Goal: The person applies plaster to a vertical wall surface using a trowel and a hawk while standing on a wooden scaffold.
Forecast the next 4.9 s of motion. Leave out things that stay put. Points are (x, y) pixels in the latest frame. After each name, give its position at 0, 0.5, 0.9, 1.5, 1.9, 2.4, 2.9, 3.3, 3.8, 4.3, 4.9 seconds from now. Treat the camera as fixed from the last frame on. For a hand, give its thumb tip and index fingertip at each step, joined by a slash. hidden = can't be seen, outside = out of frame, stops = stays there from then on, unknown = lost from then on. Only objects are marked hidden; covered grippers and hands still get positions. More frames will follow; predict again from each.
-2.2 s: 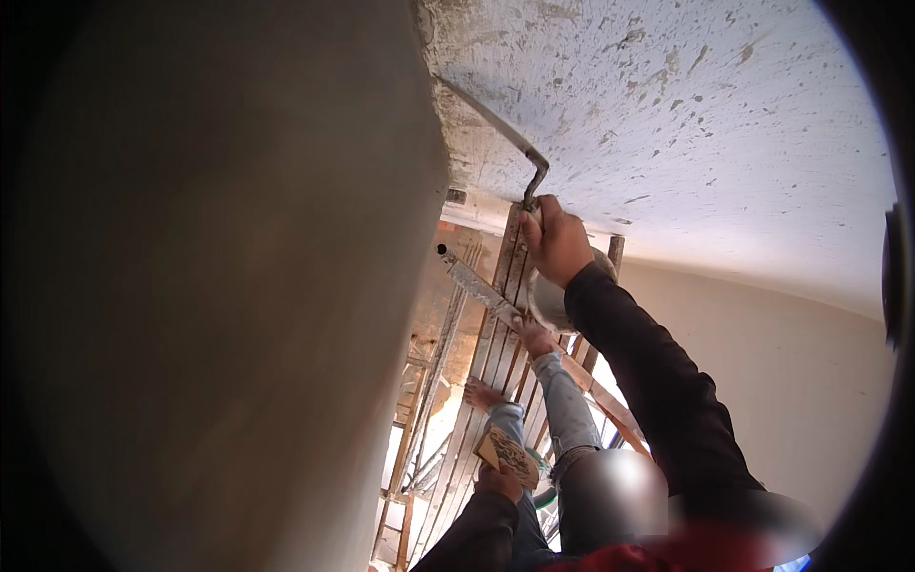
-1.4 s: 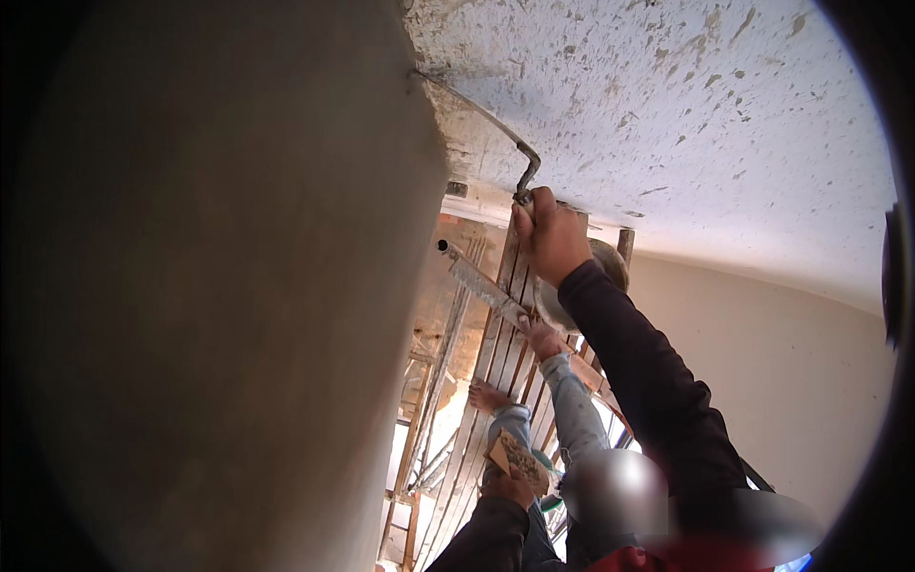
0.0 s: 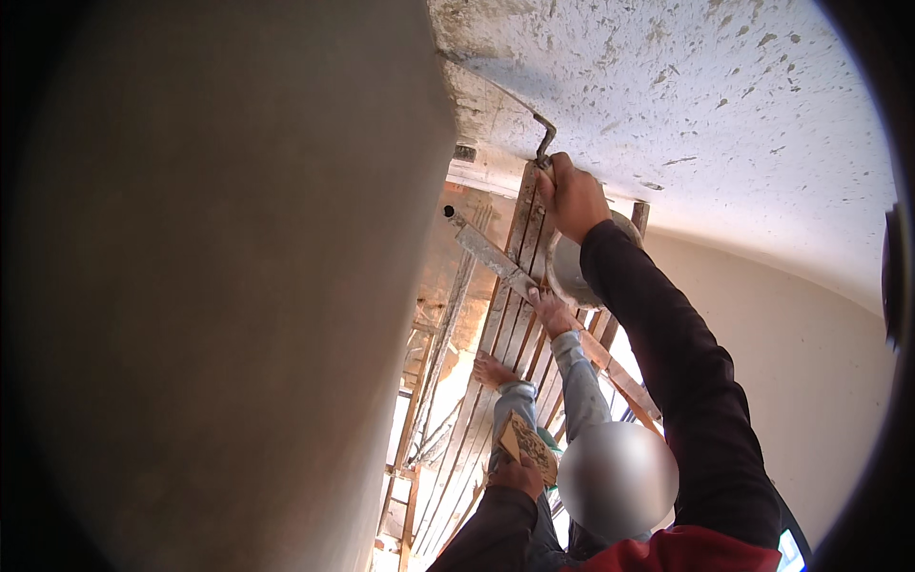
metal trowel with wooden handle: (520, 104) (520, 148) (519, 138) (505, 158) (495, 149) (499, 140) (511, 160) (490, 151) (500, 141) (507, 127) (512, 137)
right hand: (539, 175)/(553, 169) (533, 191)/(545, 194) (544, 182)/(548, 189) (524, 198)/(525, 198) (510, 188)/(508, 185) (521, 180)/(519, 179) (531, 211)/(533, 204) (500, 196)/(503, 188) (518, 186)/(519, 184) (539, 185)/(542, 185) (539, 200)/(542, 193)

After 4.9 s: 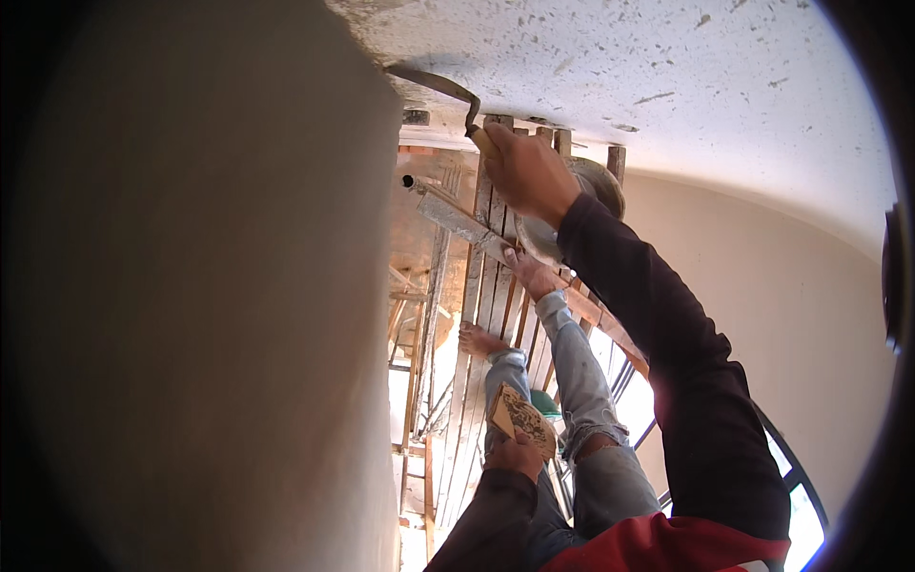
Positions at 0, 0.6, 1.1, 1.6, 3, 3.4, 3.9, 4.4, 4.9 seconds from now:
metal trowel with wooden handle: (452, 90) (515, 269) (612, 305) (666, 298) (619, 260) (601, 245) (422, 140) (401, 138) (401, 144)
right hand: (493, 157)/(496, 149) (542, 320)/(547, 311) (638, 317)/(636, 312) (677, 336)/(672, 347) (661, 272)/(669, 272) (624, 294)/(623, 300) (431, 197)/(425, 195) (409, 184)/(417, 181) (415, 195)/(424, 186)

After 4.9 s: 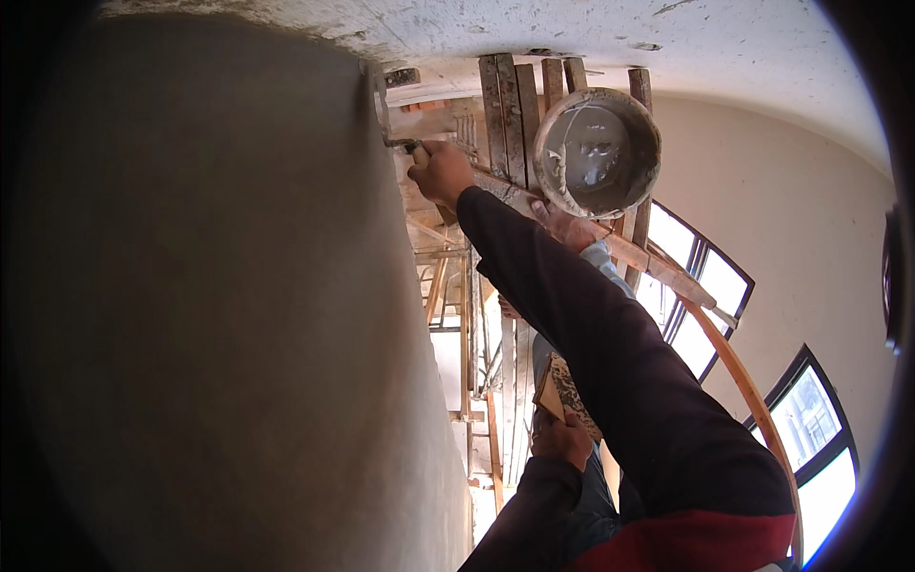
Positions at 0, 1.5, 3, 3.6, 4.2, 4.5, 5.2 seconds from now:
metal trowel with wooden handle: (382, 117) (392, 102) (376, 101) (383, 105) stops
right hand: (412, 170)/(421, 157) (416, 145)/(423, 139) (401, 128)/(406, 131) (404, 140)/(418, 136) (410, 123)/(416, 126) (415, 129)/(424, 129) (413, 132)/(418, 131)

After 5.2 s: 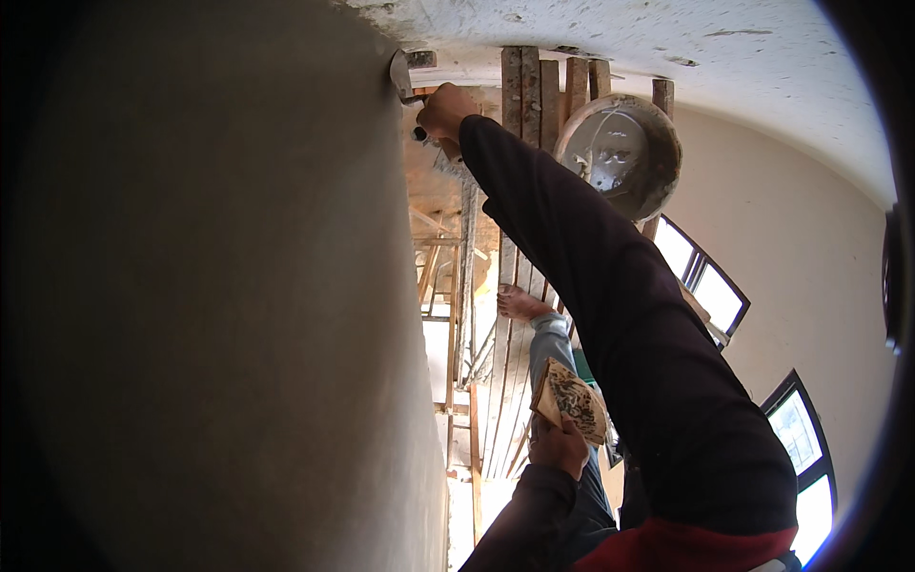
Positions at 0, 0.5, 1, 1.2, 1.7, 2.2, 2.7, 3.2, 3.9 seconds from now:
metal trowel with wooden handle: (402, 83) (397, 81) (391, 81) (458, 143) (487, 185) (570, 257) (679, 200) (695, 199) (671, 236)
right hand: (427, 119)/(432, 118) (422, 114)/(427, 114) (429, 137)/(440, 134) (462, 169)/(471, 174) (481, 206)/(474, 221) (603, 316)/(605, 301) (723, 224)/(730, 222) (746, 207)/(749, 218) (685, 283)/(679, 291)

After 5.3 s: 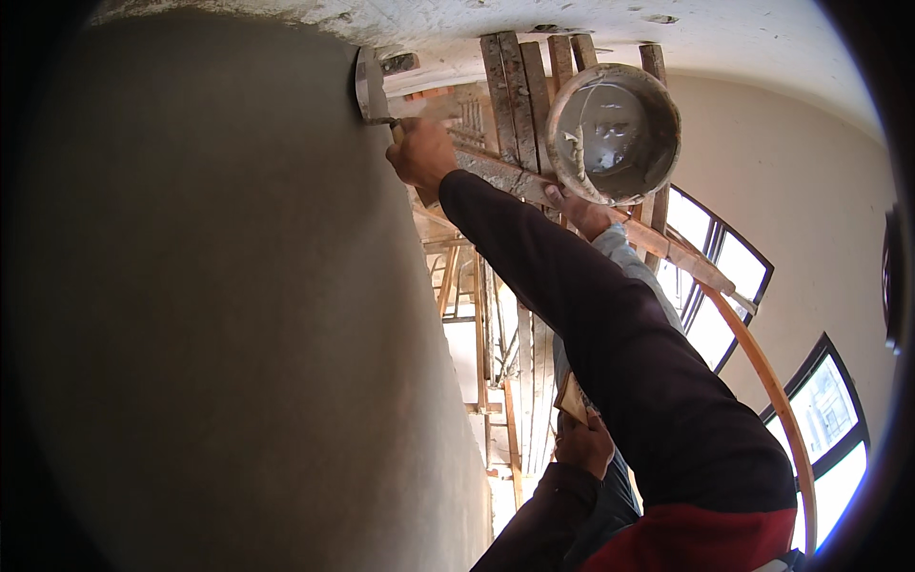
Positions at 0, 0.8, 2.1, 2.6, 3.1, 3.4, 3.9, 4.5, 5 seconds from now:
metal trowel with wooden handle: (373, 100) (385, 91) (240, 113) (626, 191) (667, 210) (674, 189) (719, 232) (676, 271) (684, 332)
plaster-stained square board (hawk): (572, 398) (584, 394) (586, 391) (587, 385) (584, 387) (571, 393) (556, 396) stops
left hand: (592, 411)/(574, 415) (588, 414)/(575, 418) (584, 405)/(565, 406) (580, 402)/(563, 396) (578, 405)/(563, 406) (566, 412)/(555, 415) (553, 416)/(545, 421) (562, 415)/(558, 423) (553, 412)/(544, 425)
right hand: (392, 147)/(404, 142) (408, 130)/(420, 129) (295, 230)/(333, 194) (674, 284)/(678, 253) (699, 266)/(704, 259) (701, 246)/(709, 239) (737, 285)/(739, 270) (685, 336)/(690, 329) (678, 385)/(680, 381)

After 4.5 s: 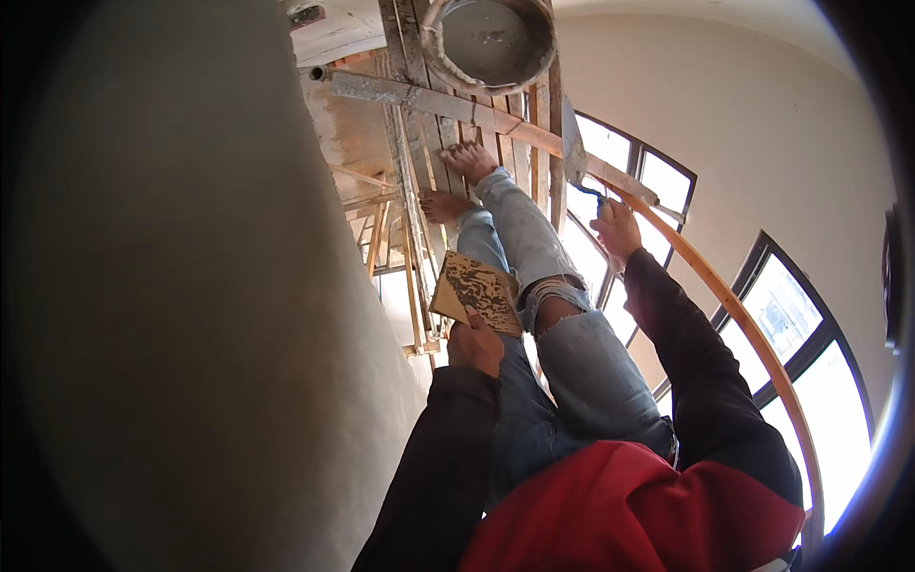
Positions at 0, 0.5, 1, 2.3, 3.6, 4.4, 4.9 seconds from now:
metal trowel with wooden handle: (575, 159) (601, 228) (532, 178) (581, 299) (575, 355) (565, 359) (538, 198)
plaster-stained square board (hawk): (478, 293) (471, 287) (468, 291) (374, 316) (339, 317) (376, 295) (420, 315)
left hand: (473, 307)/(475, 323) (462, 303)/(459, 323) (459, 310)/(466, 323) (364, 337)/(371, 343) (330, 335)/(330, 346) (372, 324)/(377, 331) (397, 342)/(412, 336)
right hand: (596, 222)/(602, 216) (603, 281)/(606, 279) (569, 243)/(574, 230) (554, 326)/(555, 326) (544, 374)/(545, 373) (559, 367)/(559, 366) (556, 243)/(561, 233)

